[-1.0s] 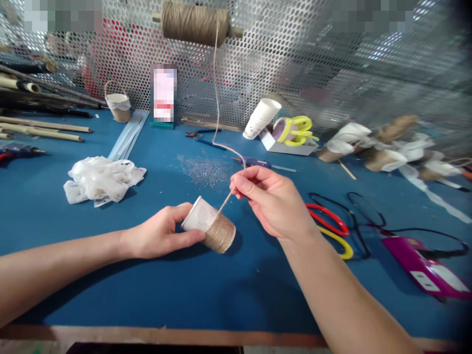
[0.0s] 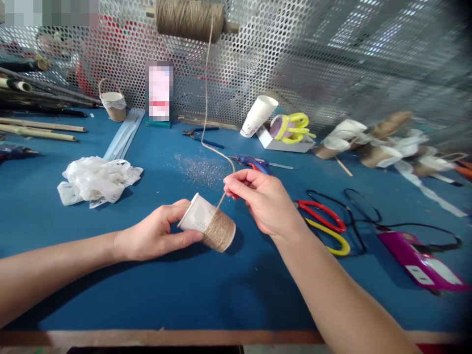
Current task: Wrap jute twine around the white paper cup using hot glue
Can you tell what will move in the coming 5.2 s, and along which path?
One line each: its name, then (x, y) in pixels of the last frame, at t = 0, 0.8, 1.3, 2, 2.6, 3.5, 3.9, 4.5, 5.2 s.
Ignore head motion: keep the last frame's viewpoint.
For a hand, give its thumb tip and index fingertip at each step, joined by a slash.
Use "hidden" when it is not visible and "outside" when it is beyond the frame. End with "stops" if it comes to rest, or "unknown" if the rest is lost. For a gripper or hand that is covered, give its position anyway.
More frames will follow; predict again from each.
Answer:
twine-wrapped white paper cup: (209, 224) (210, 224) (209, 219) (201, 213) (199, 216) stops
strand of jute twine: (203, 140) (205, 139) (208, 136) (205, 134) (199, 133) stops
left hand: (201, 234)/(203, 230) (200, 236)/(198, 240) (200, 234)/(204, 235) (200, 226)/(200, 218) (201, 221)/(202, 221) (202, 220)/(200, 220) (202, 222)/(200, 220) (202, 218)/(201, 218) (203, 221)/(198, 223)
right hand: (222, 179)/(226, 183) (207, 193)/(211, 197) (208, 190)/(215, 203) (211, 189)/(219, 199) (210, 192)/(214, 201) (207, 196)/(211, 206) stops

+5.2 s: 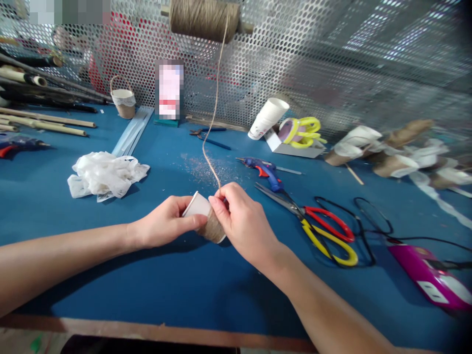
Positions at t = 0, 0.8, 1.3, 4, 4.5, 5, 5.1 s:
twine-wrapped white paper cup: (205, 217) (210, 226) (206, 214) (207, 205) stops
blue hot glue gun: (264, 170) (264, 170) (263, 169) (277, 219) stops
left hand: (209, 221)/(203, 223) (206, 231)/(211, 230) (202, 219)/(206, 219) (205, 213)/(204, 212) stops
right hand: (215, 197)/(218, 206) (227, 165)/(227, 167) (262, 172)/(263, 171) (256, 232)/(254, 240) (255, 236)/(258, 244) (255, 234)/(259, 243) (254, 238)/(258, 245)

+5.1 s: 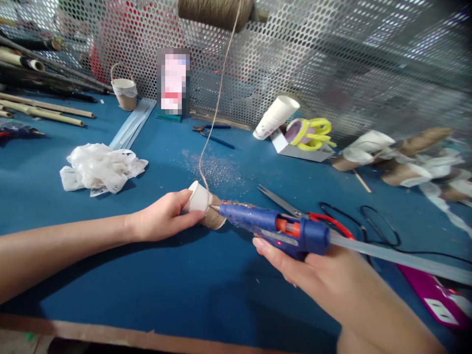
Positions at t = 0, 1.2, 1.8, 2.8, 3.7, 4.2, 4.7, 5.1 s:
blue hot glue gun: (282, 228) (286, 223) (287, 223) (288, 221) (286, 217) (283, 215) (283, 221) (282, 224)
left hand: (204, 214)/(205, 212) (202, 218)/(200, 216) (200, 220)/(202, 219) (199, 221)/(209, 220) (198, 223)/(205, 222) (198, 223)/(203, 222) (200, 218)/(204, 212) (202, 216)/(206, 211)
right hand: (255, 245)/(258, 252) (261, 236)/(261, 247) (263, 234)/(268, 253) (264, 233)/(273, 254) (264, 228)/(268, 242) (260, 227)/(269, 241) (259, 233)/(293, 271) (257, 237)/(274, 263)

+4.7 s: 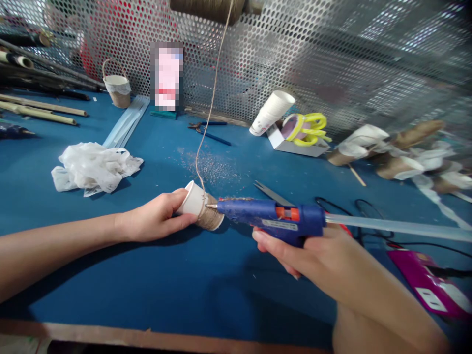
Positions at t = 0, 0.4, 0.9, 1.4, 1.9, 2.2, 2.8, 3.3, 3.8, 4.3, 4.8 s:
twine-wrapped white paper cup: (201, 206) (201, 206) (201, 208) (201, 210) (202, 210) (201, 208) (201, 209) (201, 210) (203, 215) (206, 217) (207, 218)
blue hot glue gun: (279, 218) (278, 221) (280, 217) (276, 210) (267, 199) (275, 170) (256, 160) (263, 168) stops
left hand: (195, 217)/(200, 211) (197, 215)/(201, 209) (196, 218)/(201, 211) (194, 220)/(201, 216) (194, 220)/(199, 216) (195, 218)/(198, 214) (195, 220)/(197, 219) (195, 220)/(192, 218) (197, 224)/(196, 221) (195, 227)/(201, 224) (194, 231)/(200, 229)
right hand: (255, 231)/(290, 269) (253, 235)/(270, 260) (256, 230)/(279, 260) (254, 221)/(269, 243) (246, 213)/(254, 226) (259, 171)/(263, 183) (227, 161)/(223, 173) (217, 174)/(213, 177) (221, 175)/(220, 184) (213, 179)/(213, 187) (207, 184)/(209, 193)

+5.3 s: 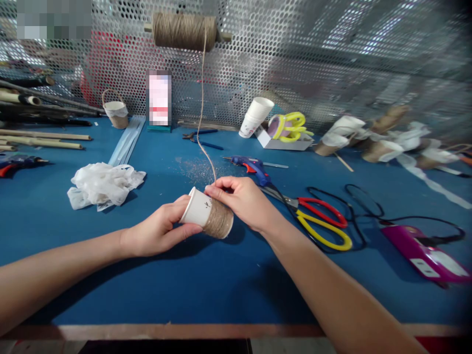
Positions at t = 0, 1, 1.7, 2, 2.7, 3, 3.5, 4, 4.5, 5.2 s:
twine-wrapped white paper cup: (209, 214) (205, 214) (207, 202) (204, 208) (195, 214) (198, 210) (199, 209) (196, 214) (199, 210) (197, 205)
blue hot glue gun: (253, 168) (253, 168) (253, 168) (253, 168) (253, 168) (253, 168) (253, 168) (253, 168) (253, 168) (263, 157)
strand of jute twine: (199, 128) (199, 128) (199, 124) (200, 126) (191, 127) (194, 126) (194, 123) stops
left hand: (198, 226)/(204, 224) (200, 232)/(202, 219) (178, 180)/(181, 184) (181, 177)/(176, 191) (199, 197)/(198, 209) (198, 203)/(202, 207) (198, 205)/(201, 211) (199, 214)/(196, 213) (199, 219)/(199, 217) (195, 213)/(196, 212)
right hand: (204, 188)/(209, 198) (202, 186)/(214, 199) (207, 180)/(213, 190) (204, 183)/(215, 195) (200, 193)/(208, 203) (201, 191)/(209, 200) (201, 190)/(207, 197) (197, 197)/(206, 205) (230, 163)/(227, 168) (252, 172)/(252, 171)

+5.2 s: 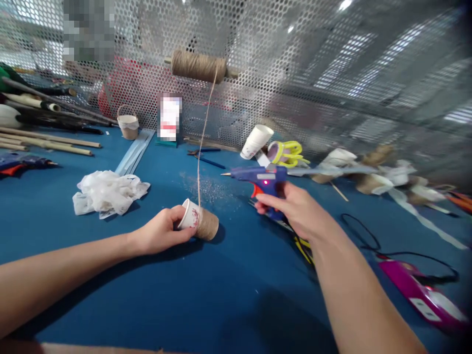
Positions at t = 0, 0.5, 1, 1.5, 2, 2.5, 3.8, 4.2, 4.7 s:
blue hot glue gun: (264, 181) (255, 219) (255, 225) (256, 223) (256, 224) (255, 229) (256, 221) (255, 220) (260, 222)
right hand: (253, 194)/(252, 192) (241, 230)/(246, 241) (245, 235)/(242, 243) (247, 237)/(242, 249) (245, 235)/(241, 244) (245, 240)/(243, 249) (243, 234)/(257, 258) (242, 231)/(271, 264) (246, 235)/(273, 268)

